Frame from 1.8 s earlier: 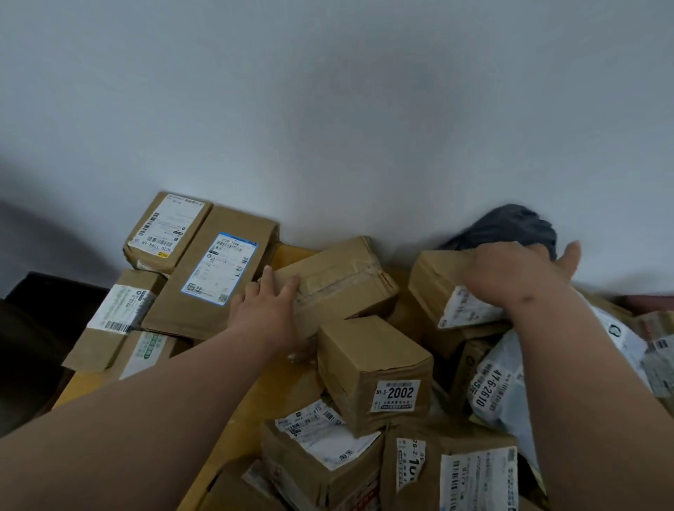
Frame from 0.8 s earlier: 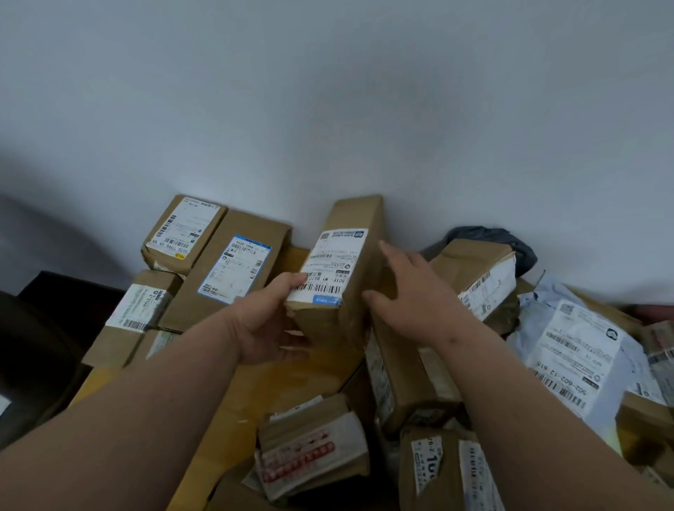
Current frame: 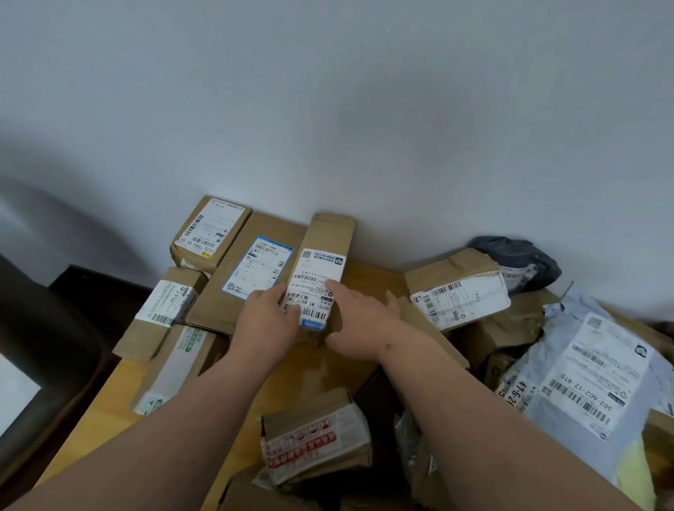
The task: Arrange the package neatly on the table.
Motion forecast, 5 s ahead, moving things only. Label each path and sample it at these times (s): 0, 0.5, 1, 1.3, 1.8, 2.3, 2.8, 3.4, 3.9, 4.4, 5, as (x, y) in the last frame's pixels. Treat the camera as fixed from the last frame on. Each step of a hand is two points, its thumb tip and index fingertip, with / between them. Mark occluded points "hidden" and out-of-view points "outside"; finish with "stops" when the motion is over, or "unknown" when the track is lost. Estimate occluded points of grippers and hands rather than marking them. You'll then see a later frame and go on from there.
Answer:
cardboard box with 2002 sticker: (432, 335) (382, 323) (372, 314) (378, 284) (372, 308) (372, 302) (374, 282) (378, 275) (374, 285) stops
small cardboard box with white label: (458, 290) (458, 290) (458, 290) (458, 290) (435, 264) (433, 289) (424, 298) (430, 288) stops
cardboard box with red-printed tape: (315, 437) (315, 437) (315, 437) (315, 437) (315, 437) (315, 437) (315, 437) (315, 437) (323, 440) (277, 395) (204, 401)
left hand: (294, 300)/(286, 285) (321, 310)/(324, 272) (344, 310)/(341, 270) (358, 332)/(368, 280) (359, 341)/(380, 307) (365, 328)/(378, 302) (372, 305)/(380, 295) (392, 310)/(399, 284) (318, 492)/(330, 379) (233, 452)/(253, 375) (164, 401)/(187, 372)
right hand: (325, 336)/(327, 274) (379, 359)/(387, 308) (358, 324)/(395, 287) (363, 293)/(404, 280) (415, 283)/(426, 244) (416, 306)/(444, 273) (406, 326)/(441, 299) (423, 343)/(428, 330) (358, 493)/(329, 382) (298, 456)/(305, 346) (179, 475)/(227, 341)

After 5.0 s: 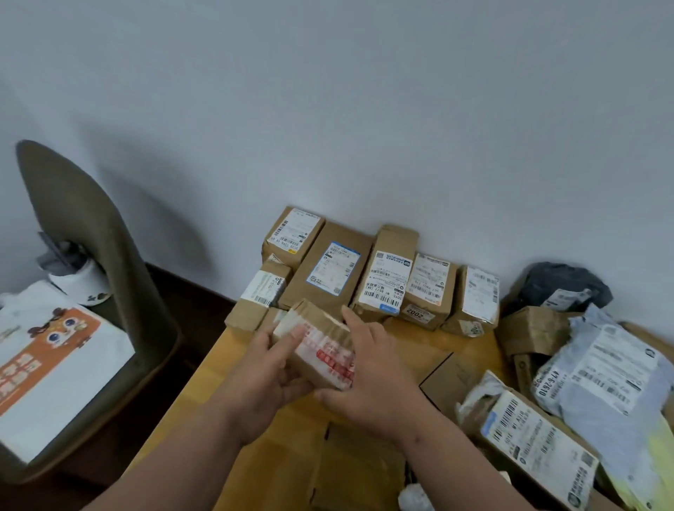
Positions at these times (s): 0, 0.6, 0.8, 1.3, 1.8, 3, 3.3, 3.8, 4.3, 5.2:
cardboard box with red-printed tape: (319, 346) (286, 359) (236, 378) (185, 400) (191, 372) (196, 360) (224, 369) (224, 366) (225, 365) (231, 369)
small box with green-printed tape: (273, 321) (273, 321) (273, 321) (273, 321) (273, 321) (273, 321) (282, 350) (282, 351) (274, 364) (294, 349)
left hand: (307, 332)/(306, 324) (268, 352)/(287, 337) (213, 356)/(239, 362) (172, 365)/(174, 353) (172, 348)/(163, 344) (277, 344)/(272, 319) (242, 336)/(221, 298) (239, 350)/(212, 313) (223, 347)/(201, 318) (218, 358)/(201, 324)
right hand: (312, 386)/(341, 302) (298, 358)/(317, 336) (245, 385)/(275, 354) (193, 431)/(226, 376) (188, 407)/(222, 356) (285, 441)/(312, 377) (279, 365)/(292, 363) (273, 345)/(300, 343) (271, 370)/(291, 353) (268, 354)/(323, 344)

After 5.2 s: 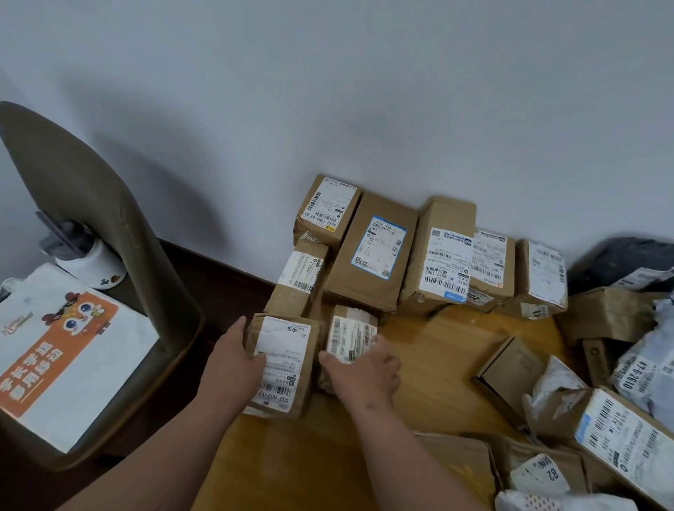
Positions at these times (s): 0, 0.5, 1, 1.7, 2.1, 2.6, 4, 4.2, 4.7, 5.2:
cardboard box with yellow-corner label: (458, 466) (458, 466) (458, 466) (458, 466) (468, 503) (448, 388) (392, 357) stops
cardboard box with blue-corner label: (621, 440) (621, 440) (621, 440) (621, 440) (621, 440) (621, 440) (604, 399) (561, 359) (491, 330) (486, 330)
box with 82 sticker and red-corner label: (539, 471) (539, 471) (539, 471) (539, 471) (539, 471) (539, 471) (539, 471) (539, 471) (534, 459) (552, 449)
left hand: (265, 355)/(242, 316) (270, 358)/(250, 328) (258, 350)/(238, 327) (390, 362)/(374, 334) (459, 498)/(426, 404) (412, 427)/(413, 380) (501, 411)/(503, 371) (490, 382)/(484, 343) (513, 437)/(492, 383) (505, 377)/(490, 353)
right hand: (323, 350)/(379, 335) (337, 367)/(363, 353) (345, 364)/(352, 354) (413, 392)/(425, 345) outside/(443, 413) (466, 456)/(461, 410) (593, 394)/(637, 344) (564, 342)/(606, 319) (500, 309)/(524, 304) (489, 388)/(508, 336)

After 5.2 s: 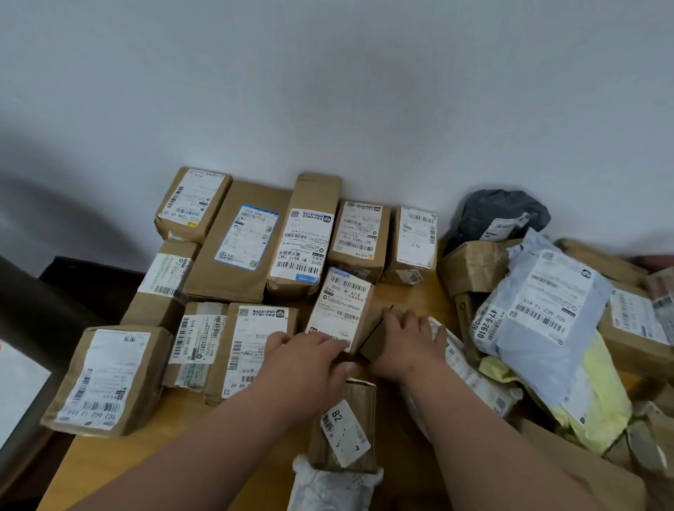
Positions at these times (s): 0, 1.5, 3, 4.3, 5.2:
flat brown cardboard box: (381, 337) (394, 332) (391, 342) stops
box with 82 sticker and red-corner label: (345, 427) (345, 427) (306, 404) (308, 419) (308, 419)
white mailer bag marked 2013: (333, 488) (333, 488) (333, 488) outside (244, 451)
white padded mailer bag: (474, 379) (474, 379) (474, 379) (442, 408) (437, 388)
left hand: (351, 353)/(348, 330) (356, 350)/(354, 328) (273, 396)/(286, 365) outside/(256, 462) (254, 502)/(229, 445)
right hand: (364, 362)/(387, 306) (385, 350)/(382, 312) (301, 445)/(330, 403) (390, 452)/(382, 417) (387, 413)/(439, 378)

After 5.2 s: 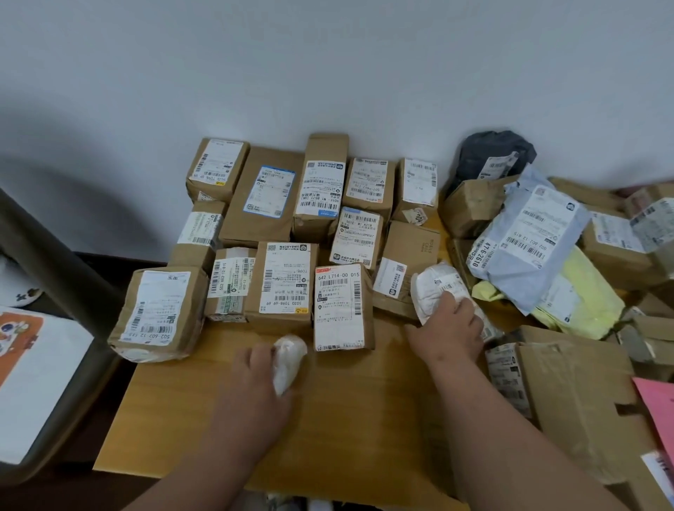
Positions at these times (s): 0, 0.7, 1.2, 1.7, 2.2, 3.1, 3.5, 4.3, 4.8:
cardboard box with red-printed tape: (159, 312) (159, 312) (159, 312) (159, 312) (159, 312) (159, 312) (159, 312) (159, 312) outside
white mailer bag marked 2013: (284, 367) (286, 404) (254, 416) (211, 411) (168, 421) (168, 379) (159, 387) stops
white padded mailer bag: (448, 298) (444, 269) (337, 401) (260, 426) (247, 407) (240, 385) (255, 390) stops
left hand: (301, 391)/(275, 349) (300, 406)/(273, 390) (259, 421)/(234, 394) (210, 427)/(187, 388) (130, 409)/(108, 405) (169, 361)/(138, 334) (114, 368)/(103, 348) outside outside
right hand: (406, 324)/(448, 293) (442, 303)/(460, 267) (365, 430)/(356, 398) (250, 471)/(270, 387) (220, 447)/(258, 374) (188, 414)/(247, 363) (149, 446)/(172, 394) outside outside/(157, 510)

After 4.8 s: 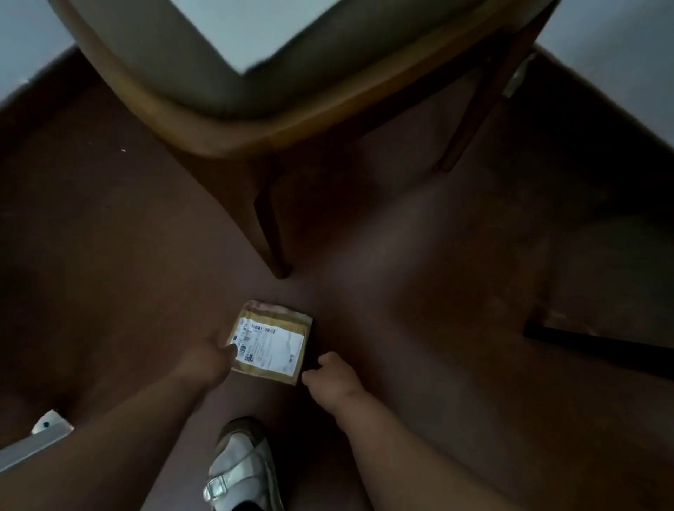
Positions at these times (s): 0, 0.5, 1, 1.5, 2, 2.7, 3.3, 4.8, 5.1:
cardboard box with red-printed tape: (271, 342) (281, 360) hidden hidden hidden hidden hidden hidden hidden
left hand: (234, 347)/(224, 337) (245, 336)/(255, 332) unknown

